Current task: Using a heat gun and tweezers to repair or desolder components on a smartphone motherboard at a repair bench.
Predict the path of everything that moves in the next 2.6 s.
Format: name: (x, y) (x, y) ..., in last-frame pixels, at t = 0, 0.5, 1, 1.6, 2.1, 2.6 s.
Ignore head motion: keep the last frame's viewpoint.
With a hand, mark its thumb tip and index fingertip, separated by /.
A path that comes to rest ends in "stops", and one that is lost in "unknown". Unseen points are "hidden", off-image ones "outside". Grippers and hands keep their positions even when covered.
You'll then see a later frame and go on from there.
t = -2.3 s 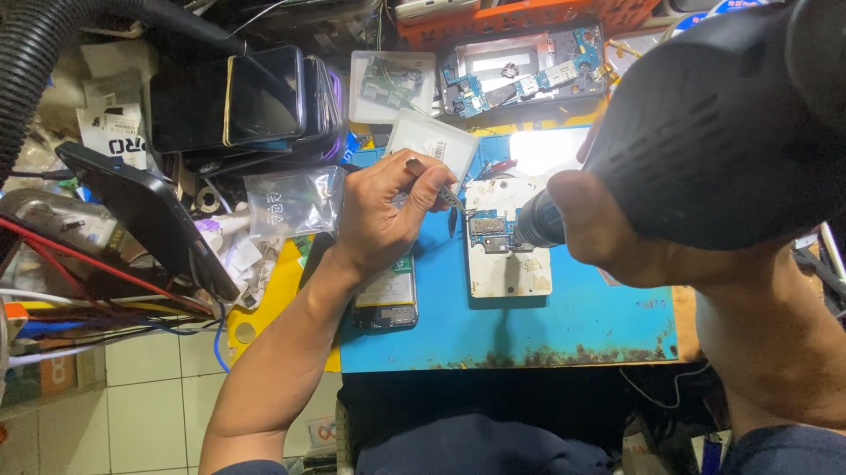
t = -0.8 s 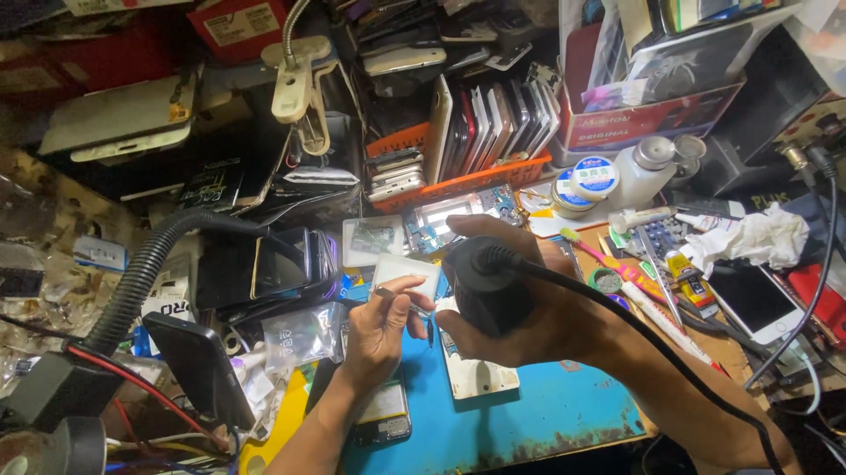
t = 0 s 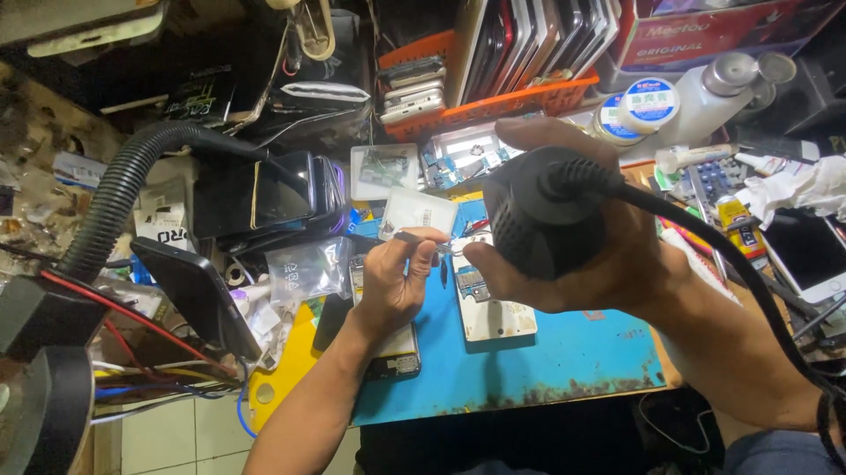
black hot air gun: (542, 215) (557, 214) (571, 206) (581, 206) (575, 201) (580, 192)
left hand: (431, 246)/(444, 238) (437, 251)/(444, 246) (433, 246)/(442, 236) (447, 252)/(459, 241) stops
right hand: (471, 257)/(512, 141) (472, 260)/(521, 139) (479, 252)/(534, 130) (484, 248)/(542, 123) (482, 246)/(538, 123) (484, 237)/(539, 113)

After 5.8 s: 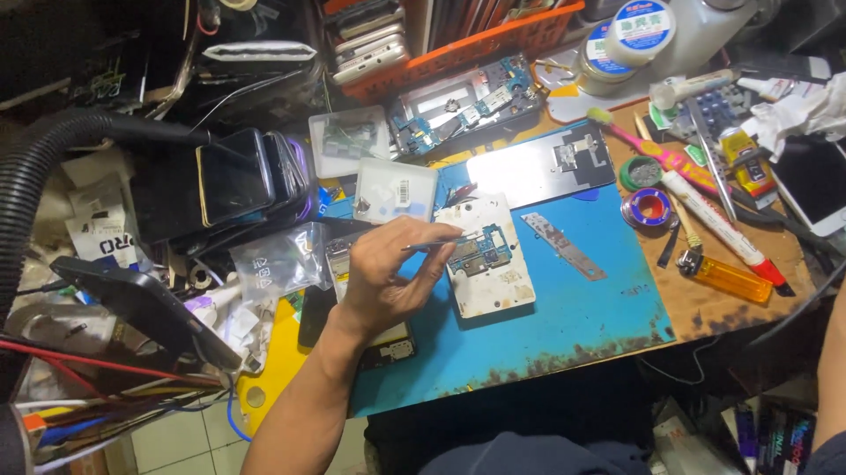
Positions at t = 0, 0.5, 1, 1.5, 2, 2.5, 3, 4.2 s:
metal tweezers: (436, 244) (438, 244) (462, 264) (488, 253) (511, 228) (535, 200) (524, 168) (517, 174)
small blue phone motherboard: (480, 251) (480, 251) (480, 251) (480, 251) (473, 249) (468, 248) (472, 244) (461, 225)
left hand: (453, 246)/(464, 236) (452, 244)/(465, 236) (485, 263)/(482, 257) (502, 261)/(500, 239) (510, 240)/(525, 245) (472, 251)/(455, 202) (472, 263)/(446, 234) (459, 247)/(441, 213)

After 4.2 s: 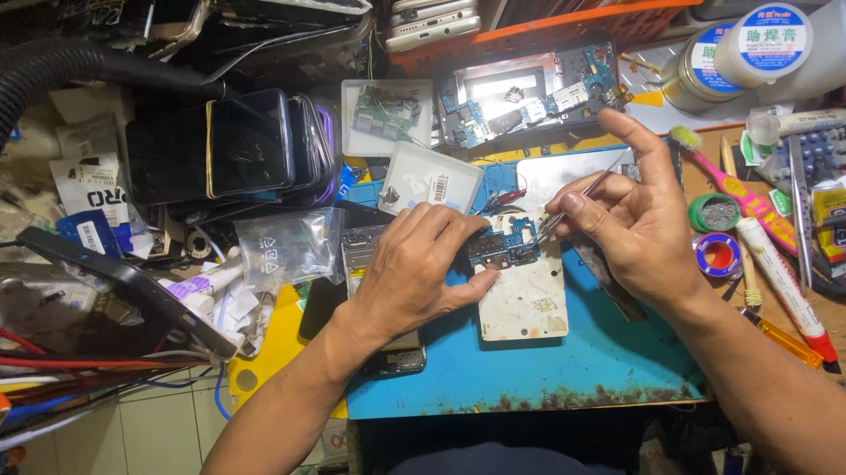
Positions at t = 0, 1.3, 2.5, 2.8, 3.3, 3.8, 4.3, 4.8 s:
right hand: (566, 200)/(600, 118) (574, 193)/(609, 131) (573, 198)/(607, 135) (581, 189)/(626, 125) (574, 194)/(616, 133) stops

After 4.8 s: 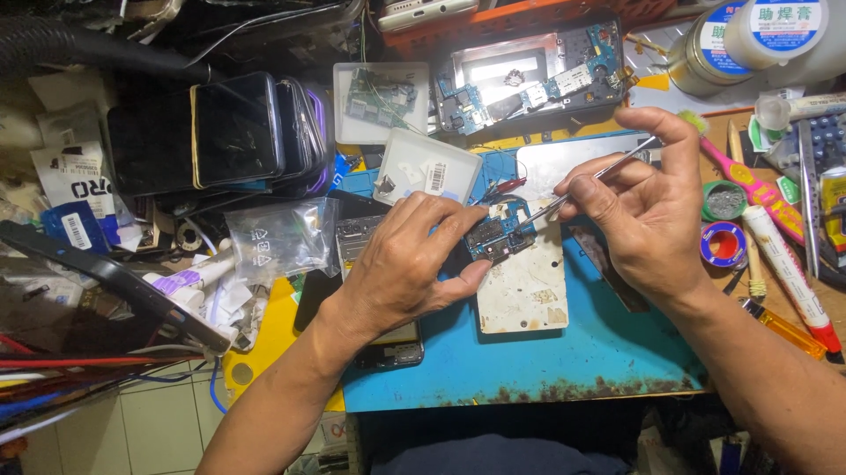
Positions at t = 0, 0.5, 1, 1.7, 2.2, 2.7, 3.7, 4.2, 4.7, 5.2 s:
right hand: (574, 183)/(619, 122) (572, 184)/(615, 122) (572, 186)/(617, 129) (573, 189)/(608, 125) (569, 191)/(603, 128) (572, 191)/(606, 127) stops

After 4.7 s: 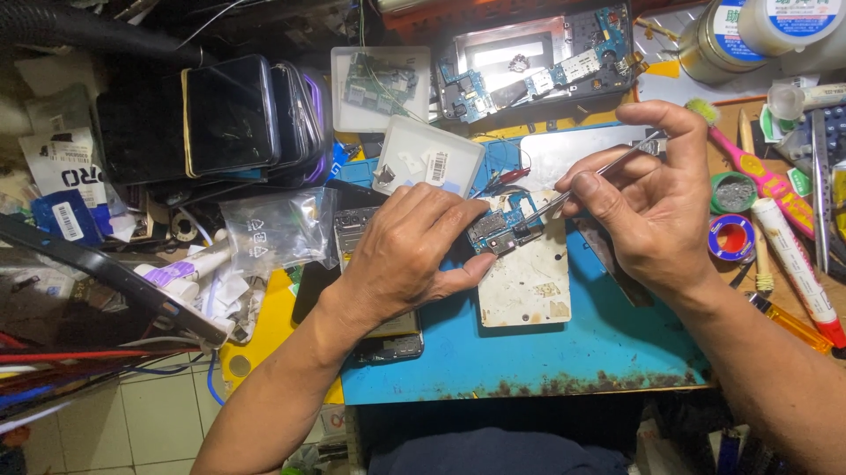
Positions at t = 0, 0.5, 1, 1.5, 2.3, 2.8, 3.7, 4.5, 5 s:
metal tweezers: (590, 178) (590, 178) (604, 172) (606, 171) (603, 172) (600, 179) stops
right hand: (579, 179)/(622, 119) (579, 179)/(620, 119) (590, 169)/(637, 109) (593, 169)/(639, 108) (588, 172)/(638, 114) (589, 178)/(629, 115) stops

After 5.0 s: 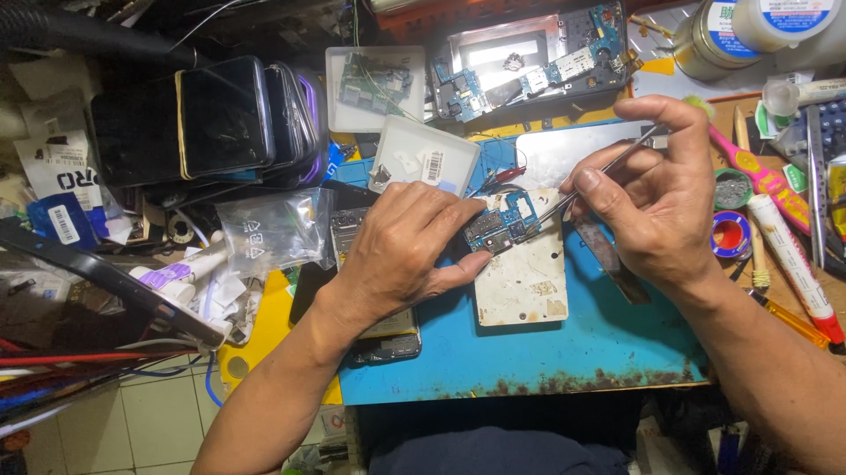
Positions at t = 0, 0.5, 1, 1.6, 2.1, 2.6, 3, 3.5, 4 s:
metal tweezers: (595, 177) (594, 177) (596, 175) (595, 173) (593, 172) (589, 173) (592, 166) (636, 154) (702, 189)
small blue phone motherboard: (502, 223) (502, 222) (503, 223) (502, 222) (504, 222) (503, 222) (504, 229) (510, 234) (513, 240)
right hand: (582, 175)/(623, 117) (582, 175)/(623, 117) (581, 172)/(622, 114) (578, 169)/(619, 107) (575, 171)/(616, 110) (572, 171)/(611, 111) (584, 160)/(619, 99) (631, 149)/(694, 75) (673, 180)/(757, 97)

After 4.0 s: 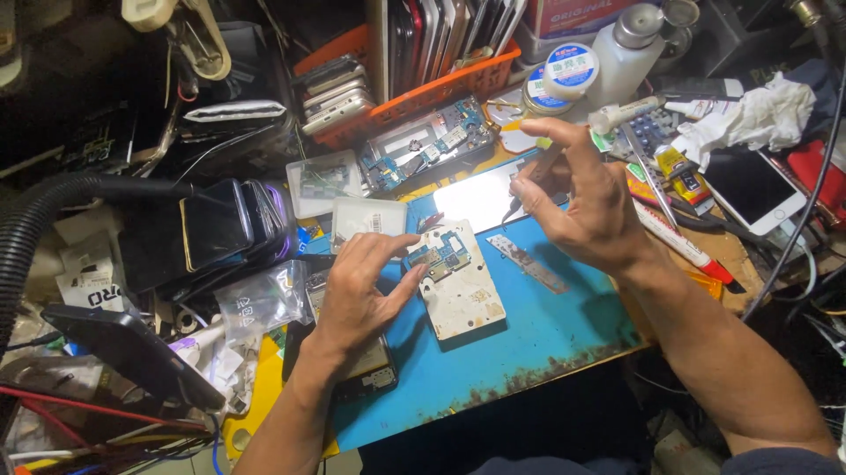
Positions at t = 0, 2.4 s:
metal tweezers: (531, 183) (390, 253)
left hand: (424, 269)/(417, 239) (406, 250)/(418, 243)

